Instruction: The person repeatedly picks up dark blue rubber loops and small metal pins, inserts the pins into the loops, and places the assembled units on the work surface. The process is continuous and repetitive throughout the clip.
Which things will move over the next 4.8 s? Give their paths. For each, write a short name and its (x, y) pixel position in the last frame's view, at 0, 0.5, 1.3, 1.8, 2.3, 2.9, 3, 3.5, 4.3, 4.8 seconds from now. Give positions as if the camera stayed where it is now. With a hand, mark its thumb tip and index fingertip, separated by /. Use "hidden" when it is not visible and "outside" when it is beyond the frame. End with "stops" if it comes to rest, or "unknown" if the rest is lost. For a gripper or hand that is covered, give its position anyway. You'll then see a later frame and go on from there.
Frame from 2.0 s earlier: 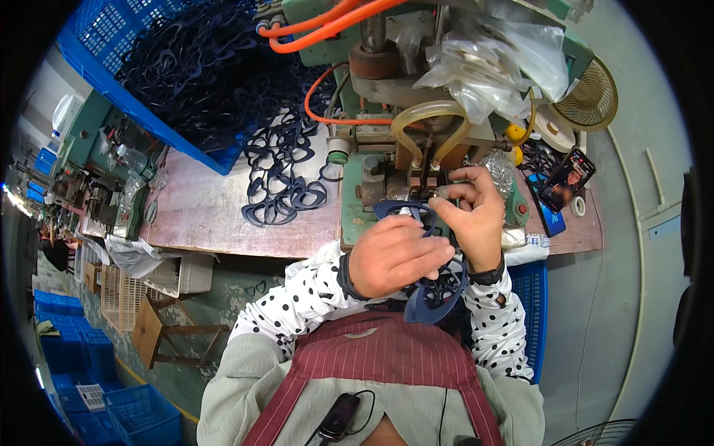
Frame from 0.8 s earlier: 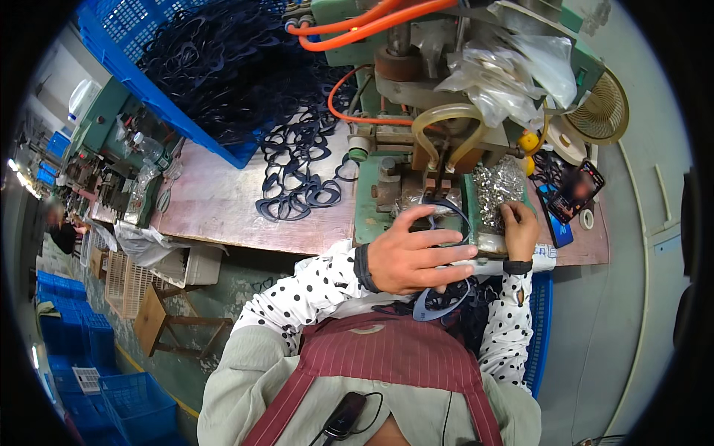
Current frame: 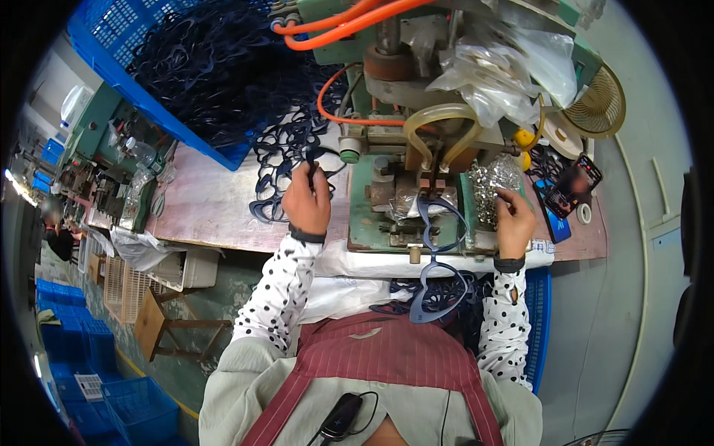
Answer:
dark blue heart-shaped glasses frame: (317, 165) (433, 258) (332, 121) (437, 259) (443, 258) (438, 256) (438, 256) (438, 256) hidden hidden
dark blue heart-shaped glasses frame: hidden hidden hidden (305, 200) (305, 200) (314, 205) (323, 206) (378, 234) (437, 269) (441, 259)
left hand: (322, 173)/(314, 165) (436, 263)/(455, 248) (350, 145)/(367, 129) (438, 267)/(460, 255) (437, 270)/(460, 261) (314, 196)/(320, 189) (322, 203)/(327, 197) (390, 233)/(402, 226) (431, 279)/(460, 267) (433, 270)/(456, 261)
right hand: (499, 199)/(500, 191) (441, 205)/(459, 181) (430, 192)/(456, 159) (508, 193)/(516, 182) (498, 205)/(500, 202) (509, 201)/(510, 197) (510, 201)/(510, 195) (487, 189)/(485, 185) (455, 189)/(475, 160) (494, 213)/(502, 207)

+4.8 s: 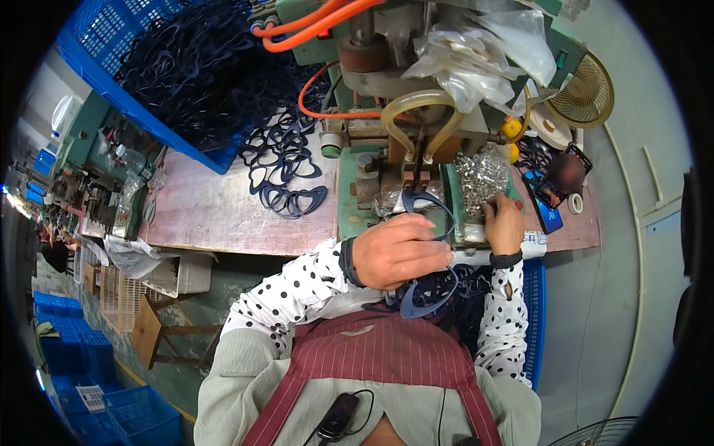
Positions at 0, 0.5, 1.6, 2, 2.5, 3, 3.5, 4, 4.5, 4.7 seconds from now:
dark blue heart-shaped glasses frame: (293, 201) (293, 201) (419, 253) (423, 274) (427, 253) (430, 252) (430, 252) (430, 252) hidden hidden
dark blue heart-shaped glasses frame: hidden hidden (296, 200) (296, 200) (296, 200) (296, 200) (302, 197) (349, 223) (421, 282) (425, 254)
left hand: (423, 266)/(446, 256) (313, 201)/(317, 191) (432, 271)/(443, 245) (426, 284)/(444, 273) (420, 269)/(448, 258) (341, 207)/(338, 200) (287, 198)/(293, 191) (358, 230)/(362, 231) (421, 286)/(440, 279) (417, 266)/(447, 259)
right hand: (485, 207)/(493, 201) (496, 195)/(498, 196) (429, 200)/(443, 174) (423, 187)/(446, 158) (479, 203)/(488, 191) (492, 198)/(493, 193) (496, 195)/(497, 191) (436, 198)/(443, 176) (419, 189)/(443, 160) (472, 179)/(488, 155)

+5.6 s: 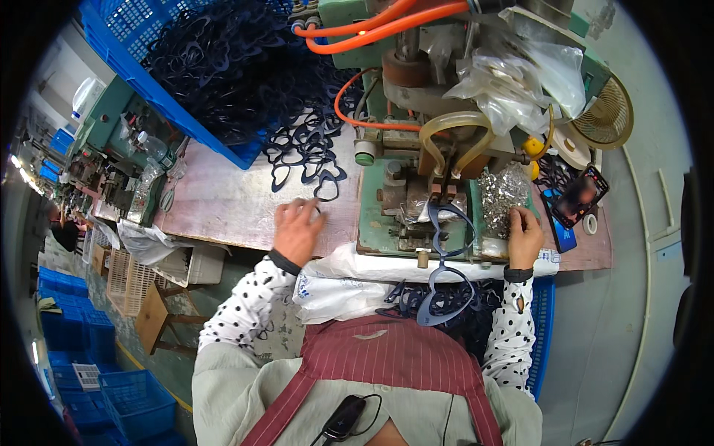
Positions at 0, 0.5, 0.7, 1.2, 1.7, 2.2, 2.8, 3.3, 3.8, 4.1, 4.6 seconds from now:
dark blue heart-shaped glasses frame: (320, 196) (305, 178) (319, 169) (354, 188) (446, 264) (447, 263) (446, 263) (446, 263) (446, 263) hidden hidden
dark blue heart-shaped glasses frame: hidden hidden hidden hidden hidden hidden hidden (335, 191) (338, 204) (410, 253) (366, 181)
left hand: (316, 227)/(324, 215) (303, 181)/(299, 176) (328, 168)/(322, 162) (347, 185)/(347, 173) (440, 275)/(461, 267) (441, 271)/(464, 263) (332, 148)/(310, 131) (320, 200)/(328, 177) (343, 193)/(348, 181) (409, 253)/(423, 238) (381, 181)/(382, 155)
right hand: (516, 211)/(517, 207) (510, 210)/(512, 206) (495, 200)/(494, 189) (447, 205)/(467, 181) (493, 194)/(509, 171) (499, 216)/(505, 215) (517, 208)/(514, 203) (506, 207)/(506, 201) (447, 205)/(462, 184) (440, 198)/(466, 173) (437, 198)/(466, 170)

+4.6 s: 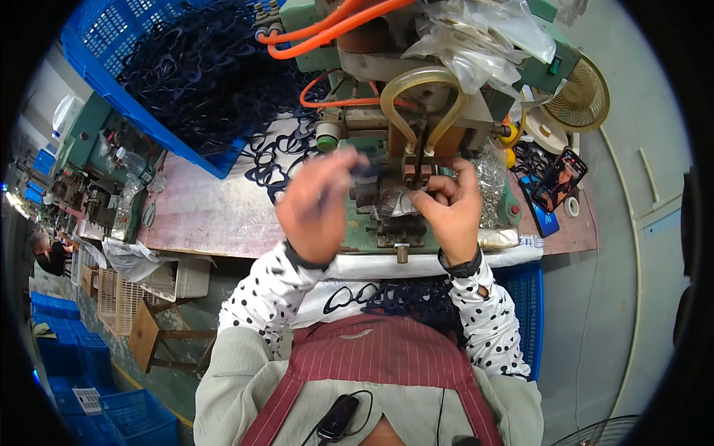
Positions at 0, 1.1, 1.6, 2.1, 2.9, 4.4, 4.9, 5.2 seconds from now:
dark blue heart-shaped glasses frame: (340, 181) (427, 255) (429, 255) (429, 255) hidden hidden hidden hidden
dark blue heart-shaped glasses frame: (298, 194) (298, 194) (302, 196) (292, 193) (418, 283) (419, 259) stops
dark blue heart-shaped glasses frame: hidden hidden hidden hidden hidden (295, 176) (385, 241) (416, 258)
left hand: (351, 178)/(351, 153) (423, 270)/(440, 252) (302, 182)/(286, 196) (295, 189)/(290, 191) (419, 292)/(443, 281) (285, 193)/(293, 186) (386, 242)/(401, 233) (418, 267)/(436, 259)
right hand: (411, 192)/(438, 163) (480, 202)/(485, 201) (492, 197)/(496, 197) (480, 194)/(480, 186) (415, 192)/(438, 165) (496, 195)/(497, 190) (474, 182)/(473, 173) (434, 194)/(435, 178)

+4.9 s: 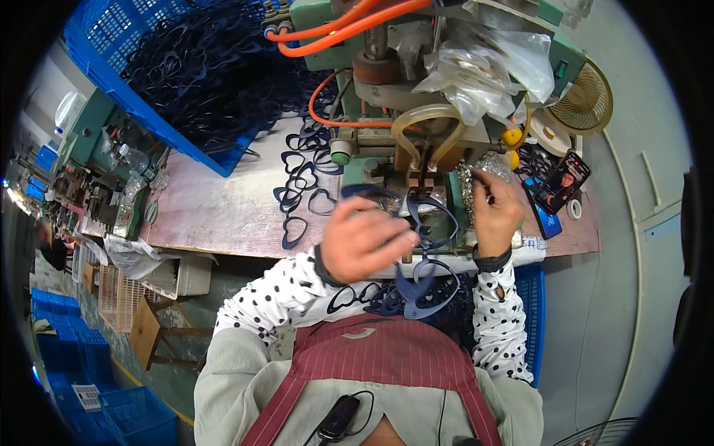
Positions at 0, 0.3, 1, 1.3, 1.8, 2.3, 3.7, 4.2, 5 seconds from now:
dark blue heart-shaped glasses frame: (390, 241) (421, 258) (418, 264) (429, 256) (427, 257) (427, 257) hidden hidden hidden
dark blue heart-shaped glasses frame: hidden hidden hidden hidden hidden hidden (348, 160) (419, 266) (429, 263)
left hand: (392, 242)/(407, 233) (423, 267)/(442, 259) (414, 260)/(435, 251) (427, 269)/(450, 254) (418, 277)/(439, 263) (292, 204)/(287, 196) (346, 167)/(351, 150) (413, 263)/(429, 253) (400, 266)/(414, 253)
right hand: (478, 183)/(478, 173) (439, 194)/(441, 179) (426, 190)/(450, 162) (497, 197)/(508, 185) (483, 202)/(492, 199) (474, 207)/(481, 204) (419, 193)/(444, 164) (424, 188)/(449, 159) (487, 203)/(489, 202)

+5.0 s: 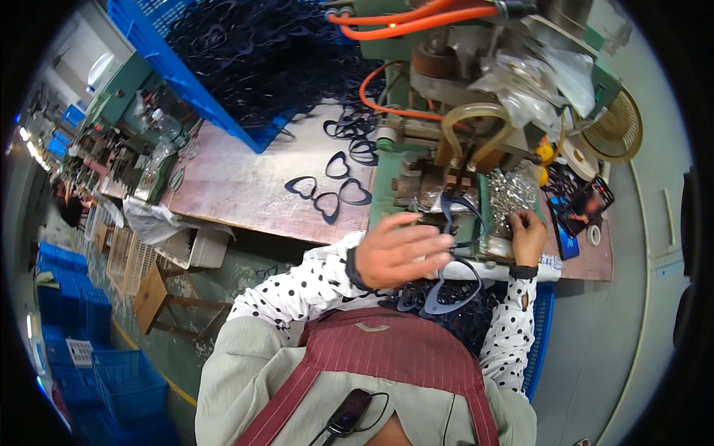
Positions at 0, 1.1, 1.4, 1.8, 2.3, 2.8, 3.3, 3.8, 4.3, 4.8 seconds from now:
dark blue heart-shaped glasses frame: (314, 197) (424, 237) (452, 252) (452, 273) (456, 253) (455, 256) (455, 256) (455, 256) hidden hidden
dark blue heart-shaped glasses frame: (347, 180) (347, 180) (347, 180) (347, 180) (347, 180) (357, 187) (334, 166) (442, 245) (446, 275) (456, 256)
left hand: (424, 261)/(440, 250) (420, 238)/(443, 226) (450, 260)/(469, 246) (447, 281)/(469, 274) (450, 265)/(472, 257) (359, 185)/(367, 173) (340, 168)/(336, 163) (448, 250)/(470, 239) (450, 279)/(472, 276) (447, 267)/(474, 261)
right hand: (511, 214)/(513, 214) (492, 195)/(491, 186) (462, 199)/(476, 181) (460, 191)/(484, 165) (502, 219)/(511, 211) (515, 209)/(516, 209) (524, 205)/(524, 201) (468, 203)/(476, 182) (462, 189)/(483, 168) (507, 223)/(516, 212)

